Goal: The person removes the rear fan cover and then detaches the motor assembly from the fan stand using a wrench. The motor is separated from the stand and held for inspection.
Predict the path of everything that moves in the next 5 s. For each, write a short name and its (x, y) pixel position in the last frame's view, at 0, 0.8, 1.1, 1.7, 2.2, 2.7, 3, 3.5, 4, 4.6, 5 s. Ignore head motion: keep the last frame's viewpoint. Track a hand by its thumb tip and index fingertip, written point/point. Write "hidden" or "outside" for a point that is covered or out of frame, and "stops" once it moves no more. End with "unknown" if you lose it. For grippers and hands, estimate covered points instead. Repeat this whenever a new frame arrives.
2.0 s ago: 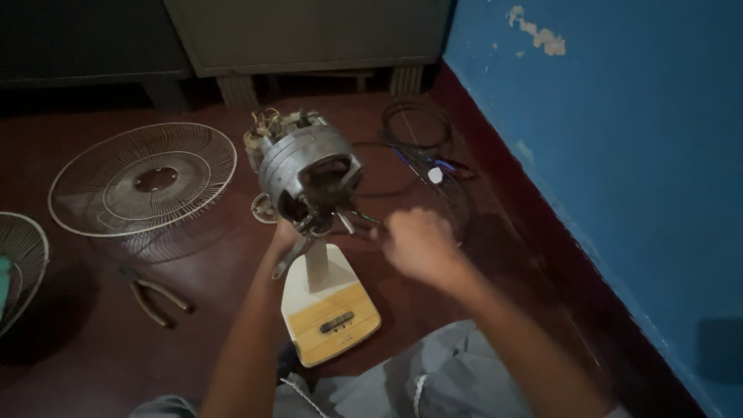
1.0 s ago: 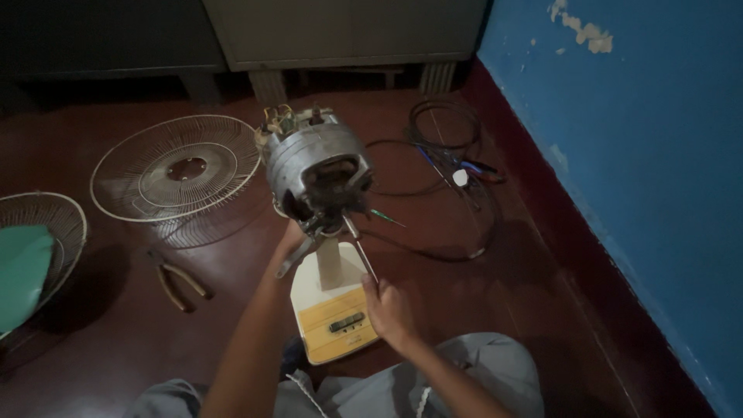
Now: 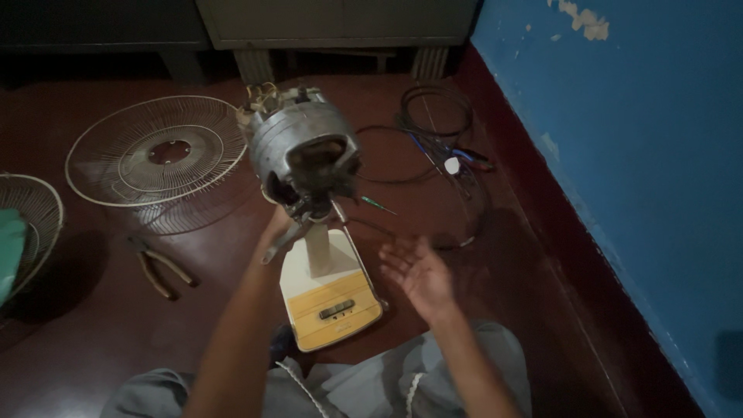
stand fan with exposed metal motor: (306, 163) (301, 164) (291, 163) (281, 150) (280, 152) (278, 155) (284, 160) (288, 151) (298, 153) (280, 135) (267, 135)
metal offset ring wrench: (362, 265) (356, 254) (351, 258) (355, 263) (345, 261) (337, 226) (333, 216) (343, 231) (349, 233) (328, 211) (319, 201)
left hand: (320, 205)/(320, 195) (315, 208)/(311, 194) (317, 209)/(314, 200) (321, 213)/(312, 209) (319, 209)/(304, 197) (318, 211)/(312, 210) (320, 214)/(317, 203) (323, 204)/(322, 198) (327, 205)/(323, 201) (311, 189)/(311, 190) (309, 178)/(310, 173)
right hand: (425, 238)/(395, 245) (364, 278)/(367, 272) (346, 290)/(352, 276) (350, 296)/(365, 272) (348, 301)/(361, 278) (332, 220)/(358, 193) (324, 204)/(364, 170) (348, 247)/(362, 243) (355, 247)/(379, 247) (332, 232)/(344, 236) (312, 202)/(319, 191)

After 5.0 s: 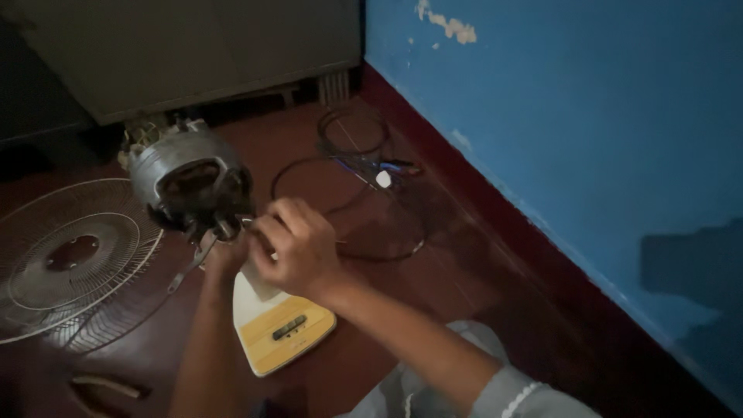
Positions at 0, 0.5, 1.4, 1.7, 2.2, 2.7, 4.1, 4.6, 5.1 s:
stand fan with exposed metal motor: (193, 188) (195, 186) (215, 184) (217, 183) (218, 181) (210, 185) (208, 174) stops
metal offset ring wrench: (258, 233) (252, 202) (274, 225) (276, 224) (315, 268) (298, 260) (284, 244) (284, 244) (277, 250)
left hand: (248, 220)/(247, 215) (254, 221)/(255, 220) (258, 226)/(260, 215) (256, 222)/(262, 219) (264, 229)/(254, 221) (257, 224)/(249, 215) (250, 221)/(248, 214) (255, 218)/(258, 213) (250, 218)/(254, 211)
right hand: (250, 235)/(254, 223) (252, 181)/(252, 172) (275, 203)/(282, 204) (285, 226)/(276, 221) (328, 280)/(326, 261) (317, 280)/(310, 272) (303, 275)/(304, 266) (299, 263)/(297, 248) (280, 291)/(283, 271)

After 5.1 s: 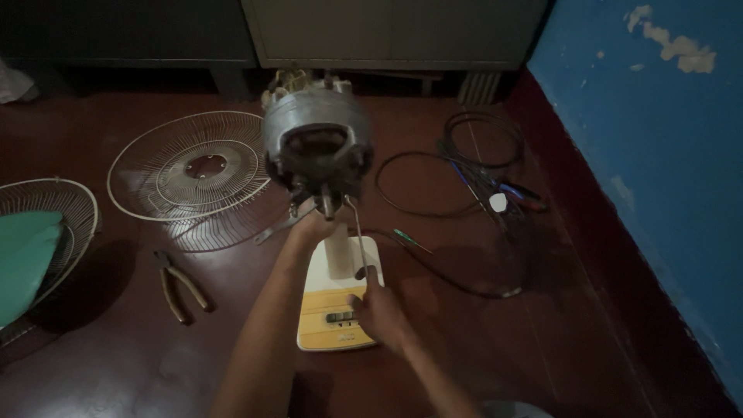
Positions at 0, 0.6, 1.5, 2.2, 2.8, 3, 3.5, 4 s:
stand fan with exposed metal motor: (317, 146) (321, 150) (319, 155) (309, 160) (318, 155) stops
metal offset ring wrench: (362, 250) (369, 254) (369, 260) (372, 263) (417, 257) (391, 254) (378, 252) (376, 253)
left hand: (346, 205)/(353, 199) (353, 211)/(354, 208) (363, 216)/(340, 198) (360, 222)/(346, 211) (359, 216)/(341, 205) (356, 217)/(327, 204) (357, 213)/(343, 201) (352, 222)/(344, 207)
right hand: (350, 295)/(360, 273) (348, 300)/(362, 286) (369, 289)/(367, 307) (346, 294)/(364, 291) (411, 286)/(413, 296) (394, 290)/(399, 297) (377, 282)/(378, 290) (379, 286)/(380, 293)

